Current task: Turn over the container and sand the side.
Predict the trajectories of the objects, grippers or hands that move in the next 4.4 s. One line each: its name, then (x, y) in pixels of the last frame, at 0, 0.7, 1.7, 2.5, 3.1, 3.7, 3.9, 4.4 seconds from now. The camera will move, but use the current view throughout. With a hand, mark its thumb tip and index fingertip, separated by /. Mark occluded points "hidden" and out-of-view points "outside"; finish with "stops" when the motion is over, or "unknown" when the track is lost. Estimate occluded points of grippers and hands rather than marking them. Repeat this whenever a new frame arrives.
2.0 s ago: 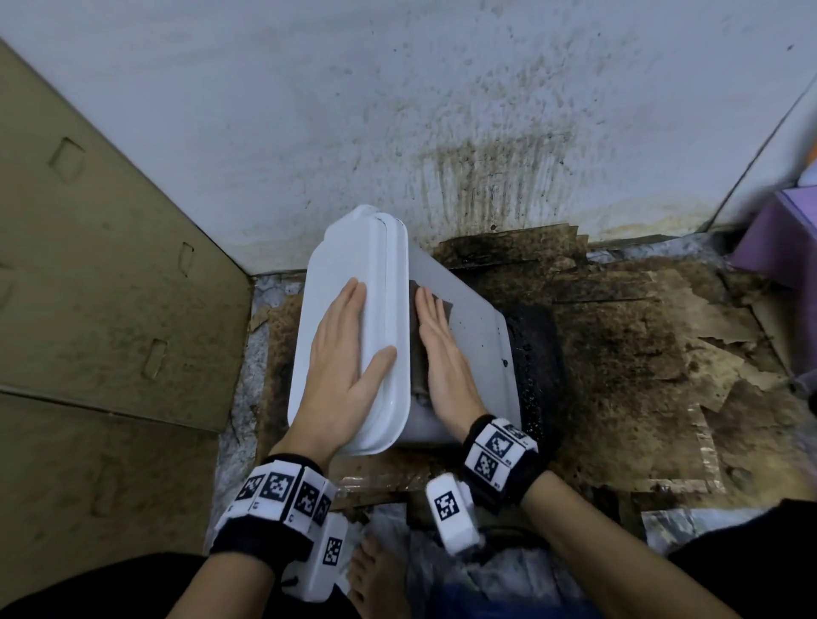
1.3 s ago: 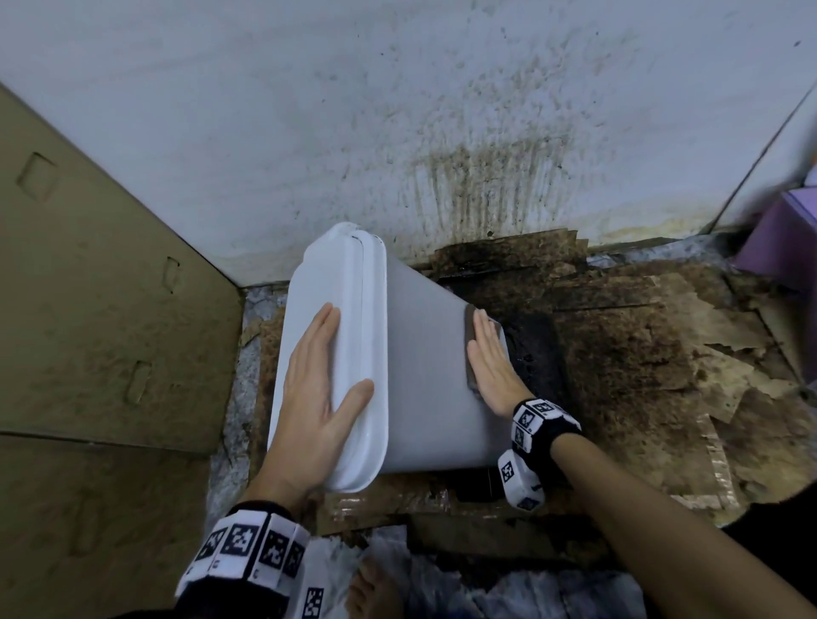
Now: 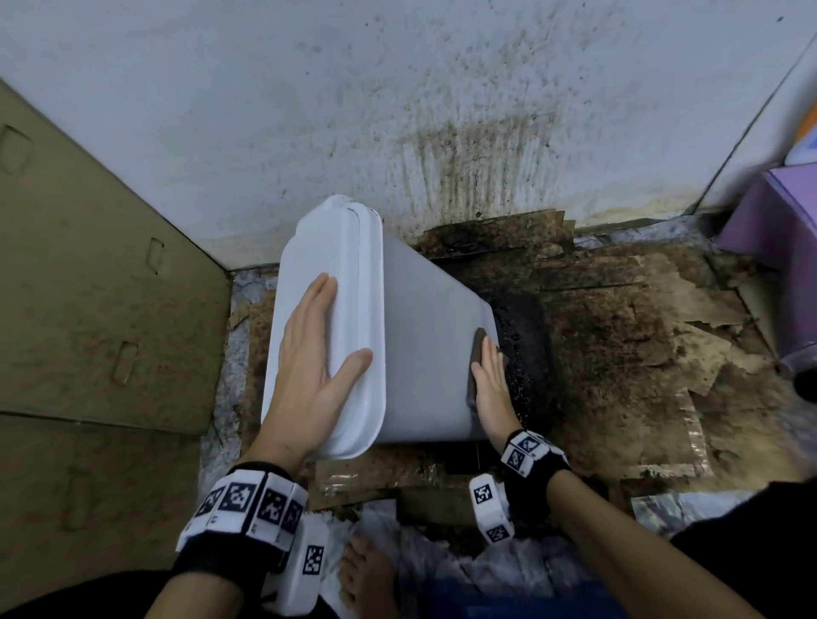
dark brown sandpaper piece: (479, 364) (442, 358) (420, 362) (463, 311) (434, 308) (440, 309) (458, 317) (407, 337)
right hand: (477, 369)/(485, 338) (441, 372)/(441, 331) (415, 383)/(412, 336) (457, 307)/(464, 283) (429, 293)/(439, 266) (434, 312)/(439, 276) (451, 319)/(459, 288) (401, 363)/(400, 317)

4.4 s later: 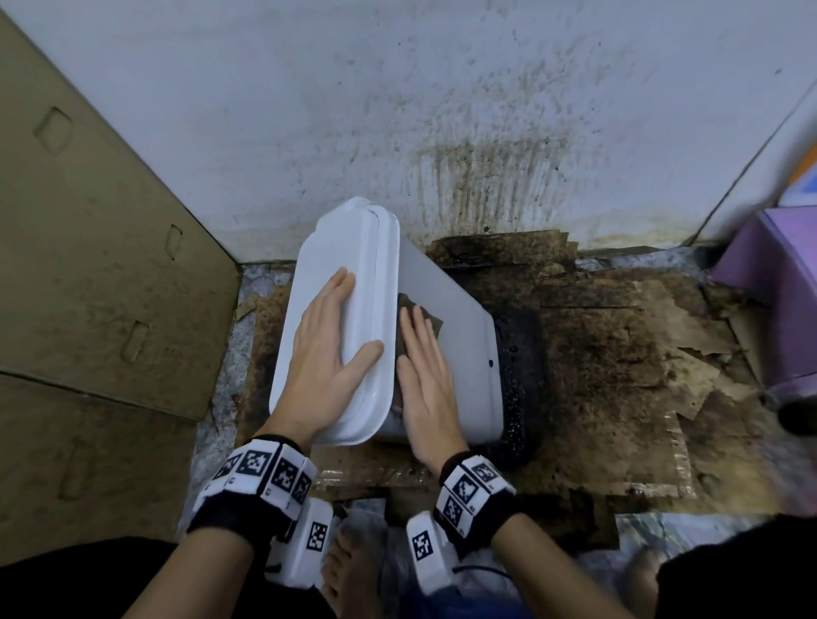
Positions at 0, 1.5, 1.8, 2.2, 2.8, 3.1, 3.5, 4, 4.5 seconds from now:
grey plastic container with white lid: (386, 328) (392, 332) (394, 332) (421, 330) (471, 340) (474, 343) (479, 354) (483, 352) (474, 346)
dark brown sandpaper piece: (415, 332) (424, 346) (453, 346) (469, 328) (553, 326) (556, 329) (557, 363) (575, 317) (581, 241)
left hand: (376, 336)/(349, 276) (388, 336)/(358, 271) (404, 336)/(373, 270) (439, 311)/(431, 264) (412, 325)/(375, 306) (453, 334)/(416, 330) (450, 334)/(429, 315) (431, 338)/(404, 336) (419, 369)/(401, 377)
right hand: (408, 355)/(410, 313) (421, 359)/(427, 325) (463, 338)/(447, 320) (470, 334)/(480, 294) (555, 325)/(559, 293) (557, 332)/(563, 301) (555, 369)/(578, 336) (576, 309)/(603, 282) (576, 234)/(583, 216)

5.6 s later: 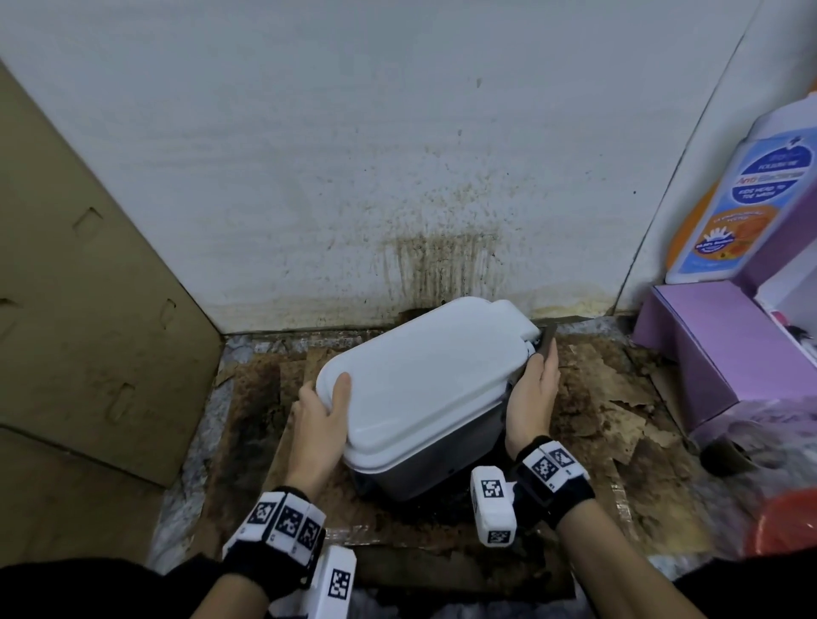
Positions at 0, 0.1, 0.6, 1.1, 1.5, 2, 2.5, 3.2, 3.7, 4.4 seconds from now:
grey plastic container with white lid: (425, 396) (426, 398) (431, 397) (435, 403) (429, 405) (352, 401) (344, 396) (342, 387) stops
dark brown sandpaper piece: (543, 347) (542, 339) (541, 336) (540, 410) (526, 411) (427, 370) (394, 365) (438, 401) (380, 361) (429, 389)
left hand: (344, 370)/(320, 378) (350, 381)/(320, 389) (365, 387)/(329, 369) (351, 362)/(327, 341) (357, 352)/(338, 328) (415, 331)/(416, 298) (371, 332)/(384, 305) (349, 329)/(359, 300) stops
right hand: (542, 353)/(552, 335) (544, 343)/(550, 325) (545, 343)/(539, 350) (562, 395)/(571, 383) (548, 387)/(551, 375) (441, 365)/(438, 340) (376, 381)/(380, 341) (437, 405)/(445, 378) (379, 374)/(382, 338) (427, 400)/(434, 371)

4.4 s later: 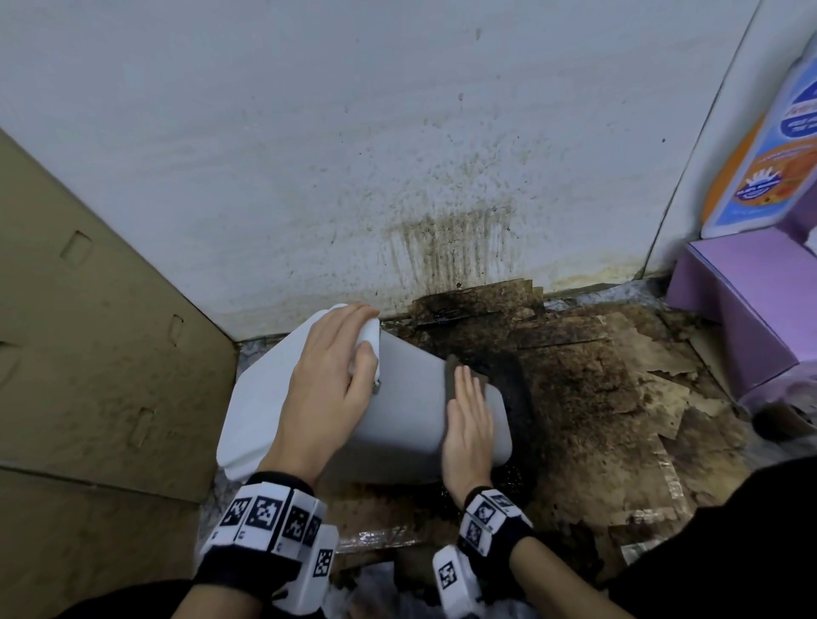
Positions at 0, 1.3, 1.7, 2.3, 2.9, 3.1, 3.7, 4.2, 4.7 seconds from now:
dark brown sandpaper piece: (458, 388) (404, 369) (464, 388) (409, 371) (447, 392) (406, 382) (477, 412) (435, 387) (398, 368)
right hand: (458, 401)/(461, 368) (414, 373)/(405, 337) (474, 389)/(466, 363) (415, 392)/(408, 351) (448, 410)/(449, 372) (404, 404)/(402, 357) (480, 426)/(478, 392) (434, 404)/(430, 364) (401, 370)/(394, 333)

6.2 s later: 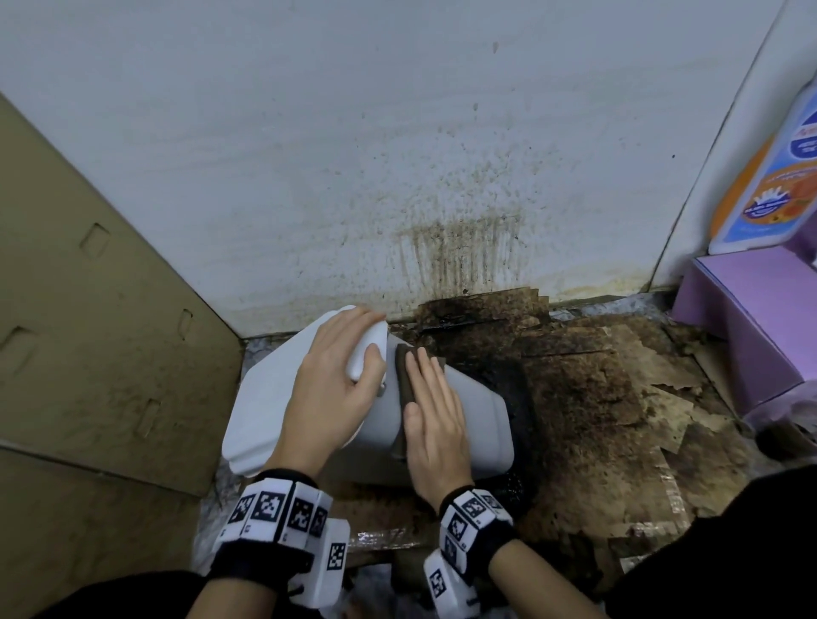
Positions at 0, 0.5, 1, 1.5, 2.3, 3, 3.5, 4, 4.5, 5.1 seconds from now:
grey plastic container with white lid: (369, 402) (367, 406) (371, 406) (373, 405) (370, 415) (412, 407) (460, 409) (475, 414) (473, 417) (466, 421)
dark brown sandpaper piece: (408, 383) (474, 418) (403, 374) (398, 378) (420, 334) (518, 326) (580, 339) (593, 371) (606, 403) (580, 393)
left hand: (372, 347)/(379, 316) (365, 345)/(375, 314) (367, 348)/(375, 315) (370, 347)/(377, 314) (395, 345)/(391, 313) (320, 367)/(314, 355) (372, 391)/(345, 380) (371, 363)/(356, 340) (368, 362)/(345, 370) (437, 411)/(411, 408)
right hand: (416, 400)/(414, 358) (482, 418)/(482, 388) (398, 394)/(400, 347) (395, 385)/(399, 345) (432, 331)/(422, 296) (534, 331)/(518, 306) (593, 350)/(575, 326) (619, 402)/(614, 374) (634, 407)/(621, 382) (574, 345)/(548, 330)

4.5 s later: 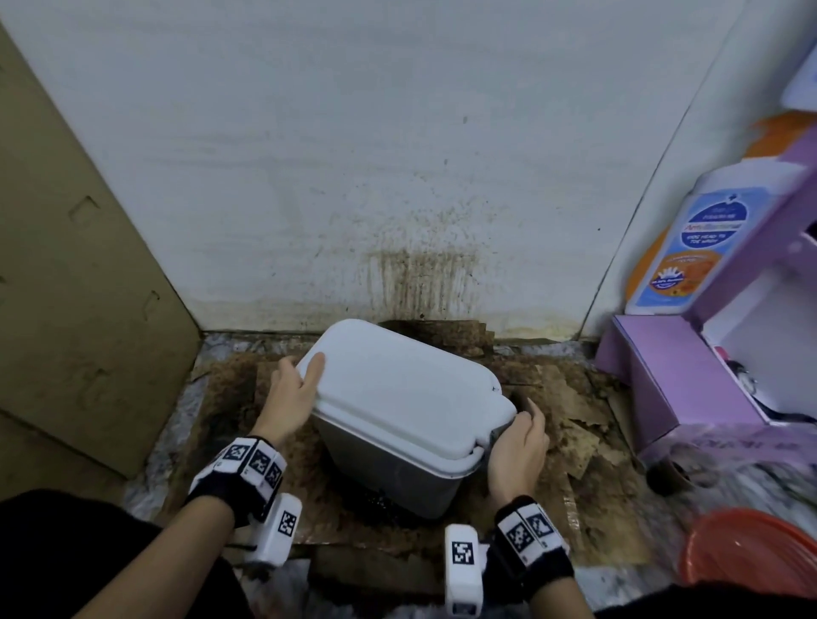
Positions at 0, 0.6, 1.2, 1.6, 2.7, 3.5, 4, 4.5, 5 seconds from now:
grey plastic container with white lid: (403, 411) (397, 413) (388, 409) (398, 403) (392, 405) (384, 406) (348, 405) (343, 404) (338, 398)
dark brown sandpaper piece: (512, 411) (492, 399) (471, 387) (469, 408) (455, 392) (451, 378) (405, 417) (374, 400) (360, 400)
left hand: (321, 352)/(300, 360) (372, 399)/(352, 400) (364, 384)/(352, 387) (361, 363)/(359, 366) (367, 383)/(358, 360) (362, 386)/(341, 345) (373, 387)/(352, 347) (339, 387)/(331, 346) (321, 386)/(315, 347)
right hand: (530, 414)/(526, 396) (492, 359)/(475, 347) (482, 395)/(474, 374) (467, 418)/(472, 395) (444, 392)/(465, 372) (451, 398)/(451, 376) (419, 398)/(410, 381) (371, 409)/(375, 379) (354, 417)/(358, 383)

